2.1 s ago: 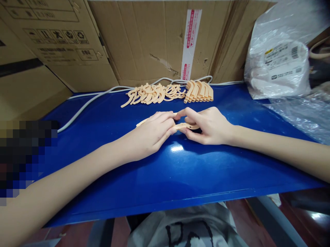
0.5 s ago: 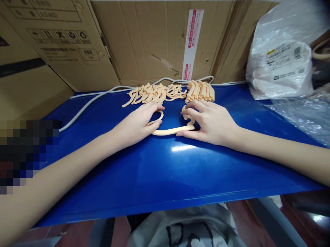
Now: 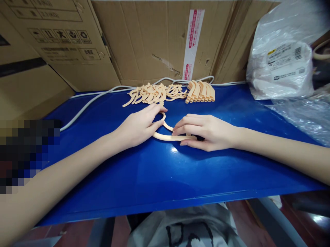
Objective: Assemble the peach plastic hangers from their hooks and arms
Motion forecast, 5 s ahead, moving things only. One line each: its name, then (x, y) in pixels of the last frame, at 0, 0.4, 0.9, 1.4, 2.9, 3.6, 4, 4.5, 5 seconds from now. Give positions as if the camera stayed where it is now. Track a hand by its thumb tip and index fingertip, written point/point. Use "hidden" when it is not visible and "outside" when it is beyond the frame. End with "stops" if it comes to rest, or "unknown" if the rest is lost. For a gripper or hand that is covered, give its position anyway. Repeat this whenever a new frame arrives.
peach folding hanger: (165, 132) (162, 134) (166, 130) (167, 127) (142, 116) (132, 109) stops
notched peach hanger end piece: (130, 99) (130, 99) (130, 99) (130, 99) (130, 99) (130, 99) (131, 96) (159, 101) (183, 131)
left hand: (163, 120)/(166, 113) (162, 123)/(165, 114) (167, 123)/(168, 116) (153, 118)/(168, 117) (127, 123)/(130, 113) (132, 99)/(126, 103) (128, 101)/(124, 105) (152, 106)/(150, 108) (170, 135)/(166, 139)
right hand: (183, 145)/(174, 139) (185, 145)/(173, 144) (188, 132)/(174, 131) (189, 121)/(177, 118) (183, 123)/(180, 122) (182, 123)/(179, 124) (182, 124)/(179, 125) (196, 97)/(194, 102) (207, 87)/(208, 85)

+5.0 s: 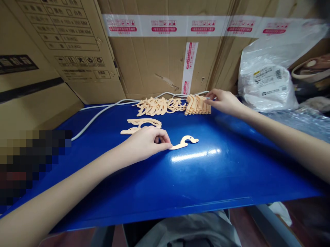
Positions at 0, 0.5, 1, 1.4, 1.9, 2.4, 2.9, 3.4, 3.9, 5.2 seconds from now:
peach hanger hook: hidden hidden hidden hidden hidden (171, 96) (165, 134) (158, 133) (157, 125) (170, 123)
curved peach hanger arm: hidden hidden hidden hidden hidden hidden (205, 105) (208, 103) (212, 98) (171, 140)
left hand: (172, 145)/(168, 149) (174, 147)/(170, 145) (172, 139)/(169, 141) (171, 135)/(169, 139) (170, 136)/(168, 140) (170, 136)/(168, 140) (176, 124)/(169, 136) (166, 124)/(167, 131) (167, 120)/(165, 131) (170, 115)/(167, 127)
right hand: (204, 101)/(205, 99) (200, 100)/(206, 100) (204, 99)/(207, 97) (194, 96)/(196, 92) (176, 108)/(176, 106) (177, 103)/(177, 104) (175, 140)/(174, 142) (205, 100)/(211, 99) (212, 97)/(211, 94) (178, 130)/(181, 133)

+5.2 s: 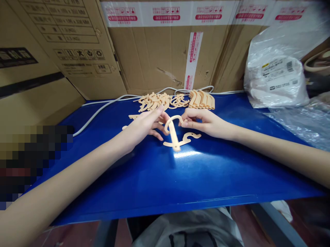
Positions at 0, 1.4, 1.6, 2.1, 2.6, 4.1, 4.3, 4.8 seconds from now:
peach hanger hook: (172, 118) (195, 99) (194, 99) (192, 100) (189, 103) stops
curved peach hanger arm: (174, 135) (179, 132) (179, 132) (176, 138) (172, 127) (174, 130) (175, 130) (177, 132)
left hand: (172, 109)/(169, 122) (169, 126)/(177, 123) (174, 127)/(172, 125) (178, 130)/(167, 131) (167, 130)/(168, 126) (176, 131)/(171, 139) (176, 131)/(171, 139) (178, 133)/(173, 141)
right hand: (180, 126)/(183, 129) (188, 108)/(186, 113) (185, 110)/(185, 113) (183, 113)/(185, 119) (180, 117)/(179, 123) (182, 117)/(181, 110) (183, 120)/(184, 110) (184, 121)/(188, 114)

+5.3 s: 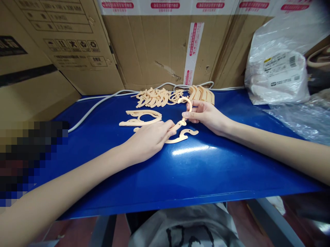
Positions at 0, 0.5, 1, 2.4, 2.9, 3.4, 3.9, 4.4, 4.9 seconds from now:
peach hanger hook: (188, 100) (188, 101) (188, 101) (175, 106) (175, 107) (171, 104) (153, 96) (160, 98) (166, 103)
curved peach hanger arm: (174, 128) (174, 127) (173, 128) (156, 137) (156, 137) (152, 138) (144, 139) (147, 140) (148, 138)
curved peach hanger arm: (211, 95) (211, 95) (211, 95) (211, 96) (211, 95) (214, 71) (185, 124) (183, 116) (184, 120)
left hand: (175, 130)/(169, 138) (175, 129)/(166, 135) (173, 129)/(166, 135) (175, 126)/(174, 127) (175, 127)/(173, 127) (172, 124)/(171, 125) (162, 114)/(162, 114) (169, 119)/(167, 120) (171, 120)/(172, 124)
right hand: (181, 118)/(189, 111) (179, 118)/(182, 103) (177, 119)/(178, 101) (206, 93)/(212, 93) (210, 96)/(211, 94) (217, 85)/(213, 72) (191, 130)/(177, 117) (188, 112)/(182, 115) (186, 122)/(188, 125)

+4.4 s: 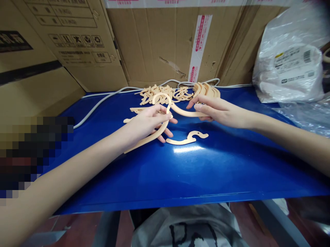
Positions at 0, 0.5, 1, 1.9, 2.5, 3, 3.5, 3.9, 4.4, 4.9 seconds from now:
peach hanger hook: (166, 95) (171, 100) (178, 103) (176, 98) (176, 98) (177, 99) (183, 107) (185, 109) (182, 107) (198, 98)
curved peach hanger arm: (152, 137) (153, 136) (156, 138) (155, 136) (156, 135) (159, 133) (172, 127) (171, 130) (171, 128) (185, 128)
curved peach hanger arm: (189, 114) (189, 118) (189, 122) (185, 126) (185, 126) (186, 124) (194, 124) (196, 113) (188, 108) (195, 89)
left hand: (174, 116)/(172, 118) (176, 118)/(177, 121) (180, 122)/(181, 125) (178, 122)/(179, 124) (176, 120)/(181, 120) (175, 120)/(181, 121) (179, 129)/(174, 138) (182, 131)/(168, 138) (181, 131)/(177, 136) (182, 132)/(184, 129)
right hand: (195, 110)/(188, 112) (191, 119)/(193, 123) (189, 126)/(190, 124) (186, 130)/(186, 129) (184, 128)/(191, 133) (184, 126)/(192, 131) (188, 131)/(204, 124) (188, 126)/(188, 104) (189, 120)/(182, 119) (196, 107)/(198, 106)

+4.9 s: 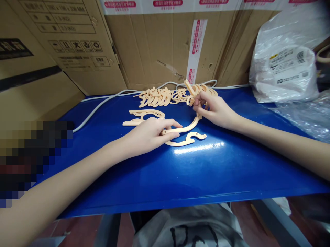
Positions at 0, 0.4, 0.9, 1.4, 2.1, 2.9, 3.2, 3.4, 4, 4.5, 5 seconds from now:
notched peach hanger end piece: (189, 139) (189, 139) (189, 139) (189, 139) (188, 140) (169, 122) (171, 123) (169, 127) stops
peach hanger hook: (196, 100) (190, 103) (187, 114) (187, 113) (193, 104) (192, 104) (192, 104) (191, 104) (190, 105) (190, 106) (189, 109)
curved peach hanger arm: (184, 130) (188, 128) (190, 129) (183, 123) (186, 122) (186, 122) (186, 123) stops
curved peach hanger arm: (192, 91) (188, 94) (186, 110) (184, 111) (192, 104) (193, 99) (193, 99) (193, 99) (192, 99) (191, 103) (189, 107)
left hand: (180, 134)/(182, 130) (178, 131)/(180, 128) (174, 132)/(180, 130) (174, 128)/(178, 119) (185, 146)/(188, 143) (175, 122)/(164, 131) (177, 126)/(166, 133) (179, 132)/(165, 134) (177, 129)/(167, 131) (175, 127)/(163, 122) (173, 128)/(163, 126)
right hand: (194, 108)/(196, 108) (199, 110)/(196, 107) (194, 114)/(194, 114) (185, 127)/(187, 126) (186, 125)/(188, 123) (186, 127)/(187, 123) (187, 128)/(187, 123) (187, 128)/(188, 124) (185, 130)/(186, 126) (184, 129)/(186, 127) (183, 131)/(190, 131)

